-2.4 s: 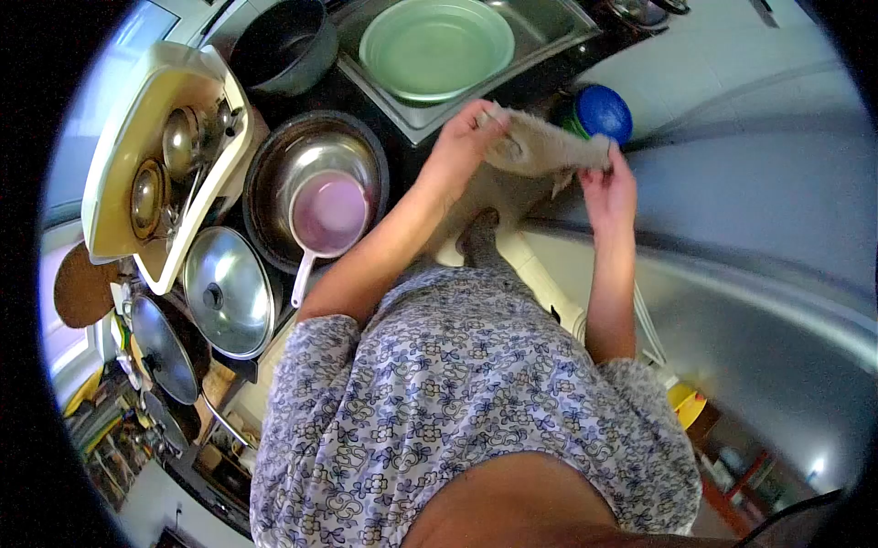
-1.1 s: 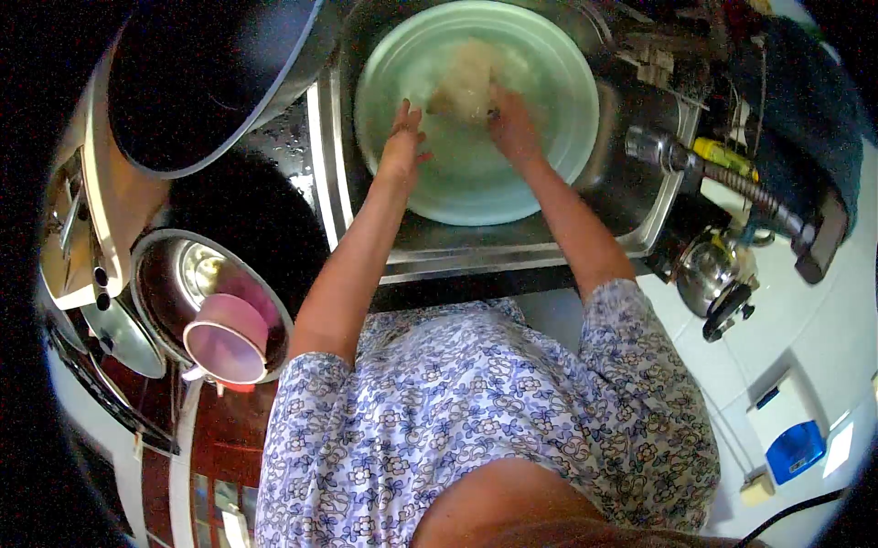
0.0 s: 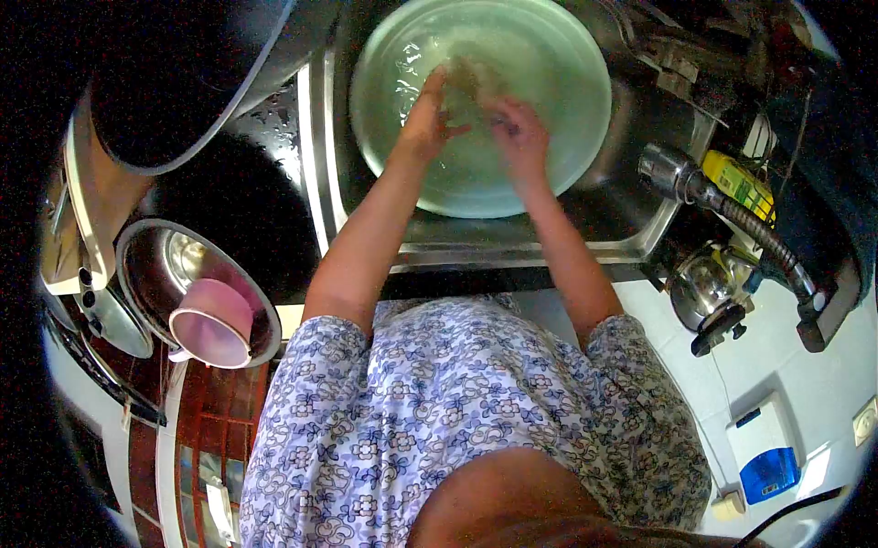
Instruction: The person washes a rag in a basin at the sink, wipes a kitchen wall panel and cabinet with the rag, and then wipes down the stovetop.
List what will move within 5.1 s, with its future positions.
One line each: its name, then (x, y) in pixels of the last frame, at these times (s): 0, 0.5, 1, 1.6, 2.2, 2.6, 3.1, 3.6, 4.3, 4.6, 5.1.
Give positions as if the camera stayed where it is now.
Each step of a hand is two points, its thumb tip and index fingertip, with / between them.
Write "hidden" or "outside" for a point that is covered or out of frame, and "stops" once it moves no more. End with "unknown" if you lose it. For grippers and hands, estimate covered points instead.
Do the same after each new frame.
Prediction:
beige cloth rag: (468, 85) (491, 103) (476, 102) (472, 87) (443, 122) (462, 95) (437, 122) (475, 104) (513, 138) (485, 86) (468, 136)
left hand: (442, 70)/(454, 77) (468, 93)/(471, 79) (441, 75)/(449, 82) (431, 78)/(428, 73) (447, 75)/(453, 84) (398, 78)/(412, 79) (430, 76)/(445, 95) (435, 111)/(411, 101) (506, 83)/(522, 95) (437, 97)/(412, 87) (450, 83)/(466, 84)
right hand: (495, 126)/(488, 103) (508, 72)/(514, 72) (453, 149)/(452, 123) (501, 89)/(516, 81) (424, 121)/(440, 111) (481, 111)/(490, 94) (424, 135)/(436, 130) (509, 128)/(516, 109) (522, 118)/(536, 108) (542, 101)/(550, 74) (476, 195)/(470, 163)

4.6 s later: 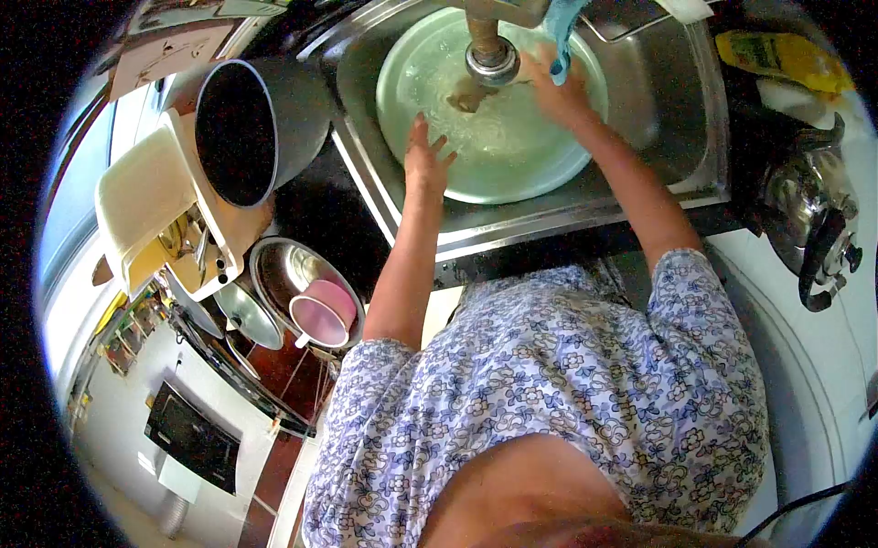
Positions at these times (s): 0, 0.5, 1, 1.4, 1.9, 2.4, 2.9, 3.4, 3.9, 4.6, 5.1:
beige cloth rag: (473, 93) (449, 134) (475, 129) (501, 108) (412, 146) (499, 116) (418, 149) (430, 131) (471, 120) (457, 121) (413, 147)
left hand: (422, 118)/(421, 118) (429, 105)/(456, 99) (438, 98)/(467, 96) (432, 130)/(438, 137) (398, 112)/(419, 119) (423, 136)/(429, 134) (409, 126)/(426, 110) (409, 90)/(434, 80) (460, 116)/(454, 80) (408, 165)/(415, 148) (388, 173)/(391, 152)
right hand: (530, 82)/(517, 57) (448, 171)/(425, 150) (456, 88)/(463, 89) (499, 129)/(497, 117) (390, 171)/(400, 151) (516, 113)/(520, 105) (397, 202)/(398, 182) (414, 132)/(421, 91) (471, 74)/(453, 70) (443, 70)/(446, 95) (423, 110)/(403, 97)

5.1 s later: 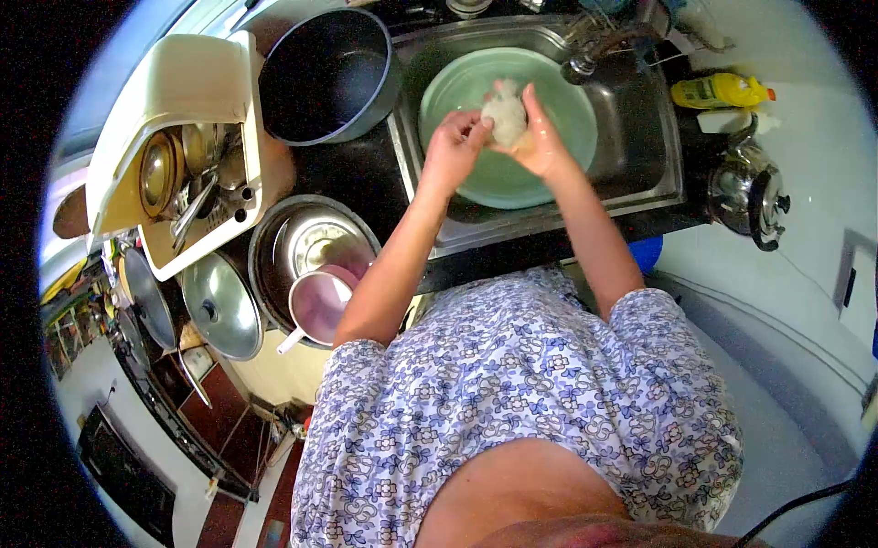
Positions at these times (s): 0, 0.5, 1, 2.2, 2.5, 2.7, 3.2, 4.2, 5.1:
beige cloth rag: (505, 115) (524, 112) (532, 110) (472, 135) (518, 139) (460, 210) (342, 239) (225, 476) (196, 476)
left hand: (489, 124)/(483, 116) (472, 152)/(459, 144) (487, 157)/(482, 156) (473, 163)/(448, 97) (462, 159)/(456, 138) (452, 173)/(482, 146) (421, 279)/(362, 199) (262, 506)/(245, 484) (222, 478)/(216, 469)
right hand: (526, 88)/(495, 84) (516, 87)/(500, 73) (521, 74)/(514, 86) (506, 134)/(492, 120) (533, 119)/(492, 116) (476, 254)/(420, 229) (429, 159)/(369, 168) (211, 478)/(212, 476) (188, 478)/(190, 477)

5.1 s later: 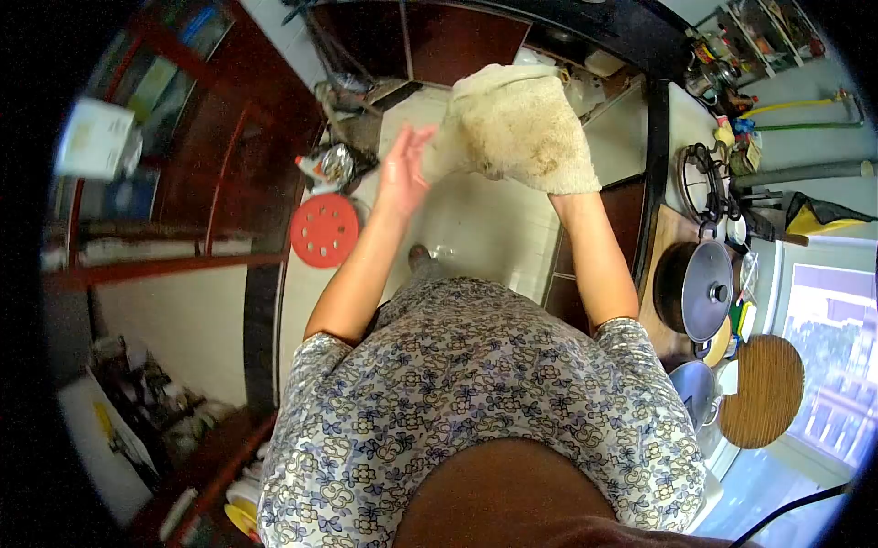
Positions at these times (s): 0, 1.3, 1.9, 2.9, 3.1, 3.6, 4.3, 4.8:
beige cloth rag: (514, 126) outside outside outside outside outside hidden hidden
left hand: (402, 124)/(433, 127) outside outside outside outside outside unknown
right hand: (549, 92)/(530, 81) outside outside outside outside outside unknown

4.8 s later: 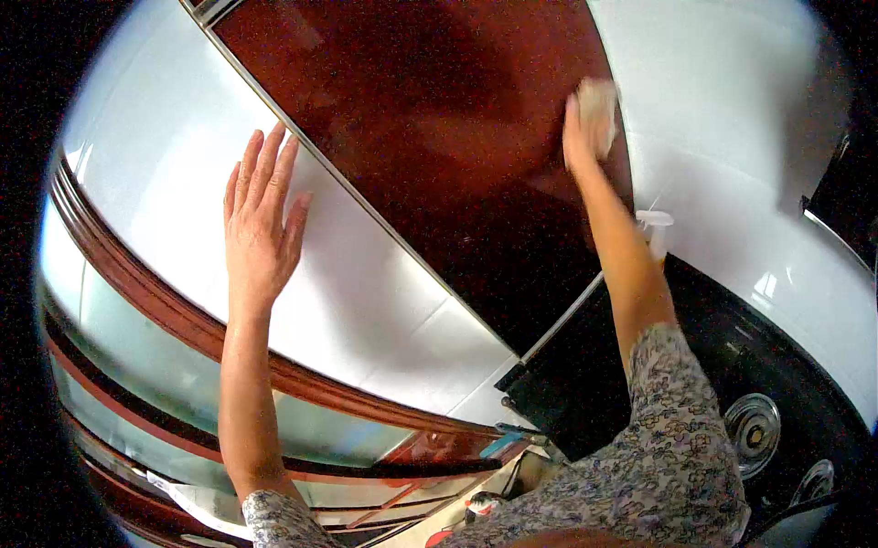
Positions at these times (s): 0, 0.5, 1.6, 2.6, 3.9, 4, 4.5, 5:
beige cloth rag: (597, 115) outside (319, 25) (597, 52) outside (504, 38) outside (406, 136)
right hand: (568, 98)/(602, 97) (386, 9)/outside (302, 67)/(283, 36) (569, 45)/(582, 22) outside (480, 53)/(490, 18) (296, 8)/outside (378, 185)/(357, 142)

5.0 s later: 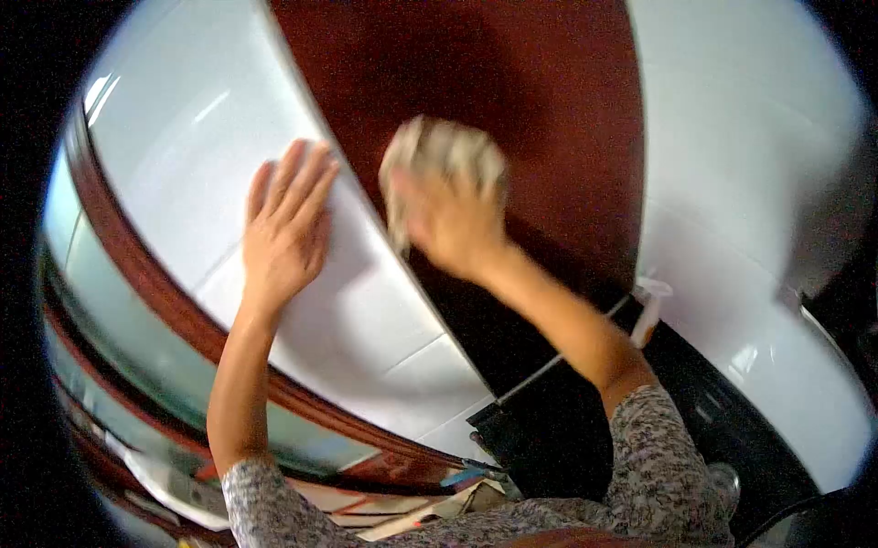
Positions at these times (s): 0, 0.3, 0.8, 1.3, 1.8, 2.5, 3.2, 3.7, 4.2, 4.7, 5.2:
beige cloth rag: (442, 175) (462, 192) (624, 119) (564, 86) (564, 299) (528, 249) (611, 207) (616, 180) (565, 141) (500, 86) (497, 127)
left hand: (319, 207)/(334, 160) (317, 210)/(332, 164) (312, 212)/(326, 166) (320, 210)/(333, 167) (328, 213)/(339, 170) (331, 212)/(342, 169) (334, 211)/(348, 169) (335, 213)/(350, 173) (332, 205)/(348, 164) (327, 205)/(347, 160) (329, 203)/(341, 159)
right hand: (403, 218)/(391, 169) (421, 243)/(423, 199) (605, 93)/(612, 89) (537, 87)/(549, 59) (561, 282)/(577, 268) (495, 267)/(515, 226) (609, 188)/(625, 175) (610, 166)/(617, 163) (547, 135)/(566, 104) (460, 103)/(476, 60) (464, 150)/(477, 99)

